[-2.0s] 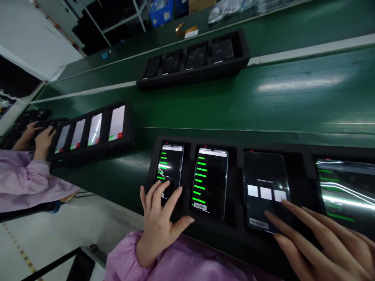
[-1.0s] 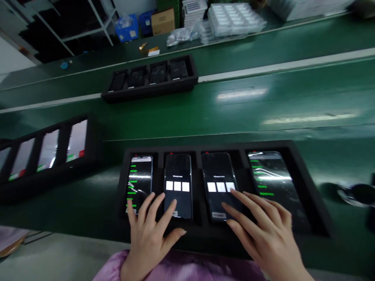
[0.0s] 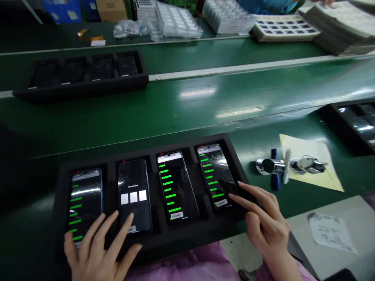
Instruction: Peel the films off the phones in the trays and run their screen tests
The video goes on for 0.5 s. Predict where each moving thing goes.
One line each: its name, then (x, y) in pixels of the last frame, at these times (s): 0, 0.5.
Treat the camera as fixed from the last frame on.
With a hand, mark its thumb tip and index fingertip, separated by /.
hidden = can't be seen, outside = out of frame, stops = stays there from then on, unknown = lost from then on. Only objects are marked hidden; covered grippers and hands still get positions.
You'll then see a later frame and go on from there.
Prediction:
left hand: (132, 236)/(131, 215) (132, 230)/(119, 206)
right hand: (247, 207)/(230, 195) (241, 201)/(225, 189)

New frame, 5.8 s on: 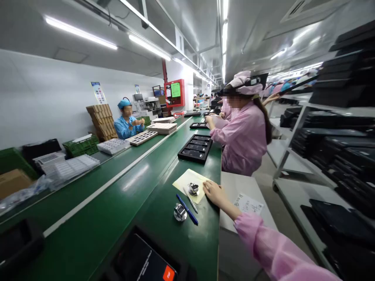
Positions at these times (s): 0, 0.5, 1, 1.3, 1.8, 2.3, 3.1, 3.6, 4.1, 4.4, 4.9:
black foam tray with four phones: (144, 261) (144, 261) outside outside outside stops
right hand: (200, 185)/(202, 181) (191, 167)/(193, 162) (130, 226)/(130, 220) (137, 229)/(135, 225) outside outside outside outside/(122, 279) outside/(128, 277) outside outside

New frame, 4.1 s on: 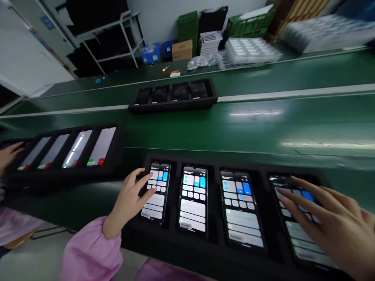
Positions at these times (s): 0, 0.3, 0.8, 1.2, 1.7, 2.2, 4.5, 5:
black foam tray with four phones: (223, 207) (223, 207) (223, 207) (223, 207) (218, 206) (306, 136) outside outside
clear screen film: hidden hidden hidden hidden hidden (314, 232) (329, 278) (299, 240)
left hand: (151, 187)/(152, 174) (150, 187)/(151, 175) (185, 191)/(187, 178) (183, 189)/(187, 178) (138, 194)/(138, 179) (216, 135)/(205, 138) (296, 279)/outside (268, 198)/(276, 205)
right hand: (289, 205)/(280, 193) (240, 198)/(231, 186) (234, 192)/(227, 184) (310, 218)/(294, 200) outside outside (299, 195)/(305, 191) outside

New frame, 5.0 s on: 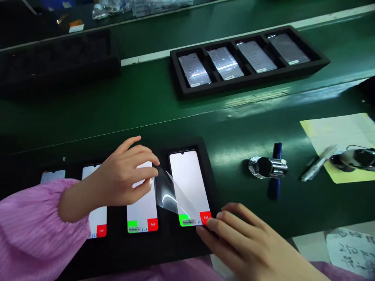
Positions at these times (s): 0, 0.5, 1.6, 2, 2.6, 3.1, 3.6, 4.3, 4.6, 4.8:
clear screen film: (178, 199) (179, 159) (185, 152) (185, 153) (182, 185) stops
clear screen film: (142, 207) (142, 207) (142, 207) (142, 207) (142, 207) (120, 219) (146, 152) (149, 164) (152, 189) (152, 189)
left hand: (148, 171)/(158, 175) (132, 179)/(144, 178) (127, 164)/(125, 157) (127, 161)/(129, 163) outside (74, 211)/(82, 214) unknown
right hand: (216, 233)/(198, 232) (189, 147)/(186, 151) (197, 147)/(201, 148) (198, 148)/(201, 147) (190, 229)/(188, 222) (149, 237)/(148, 235) (139, 144)/(144, 144) (154, 175)/(154, 172) (201, 215)/(193, 192) (185, 222)/(169, 209)

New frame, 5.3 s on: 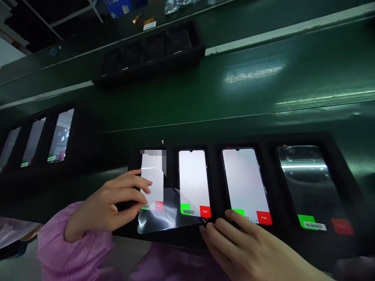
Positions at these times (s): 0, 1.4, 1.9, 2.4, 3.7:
clear screen film: (171, 211) (192, 168) (191, 180) stops
clear screen film: (152, 173) (152, 173) (123, 198) (129, 176) (141, 150)
left hand: (139, 198)/(146, 206) (136, 198)/(140, 200) (99, 196)/(105, 199) (118, 165)/(121, 162) (141, 206)/(152, 193)
right hand: (217, 242)/(204, 236) (201, 169)/(207, 168) unknown

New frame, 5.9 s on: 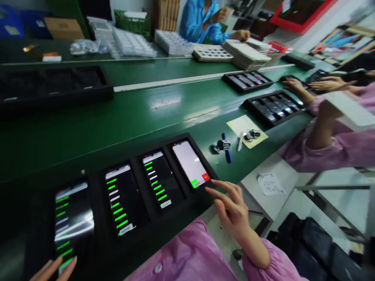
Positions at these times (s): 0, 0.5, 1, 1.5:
right hand: (214, 197)/(203, 189) (221, 165)/(211, 156) (204, 159)/(196, 152) (193, 163)/(183, 159)

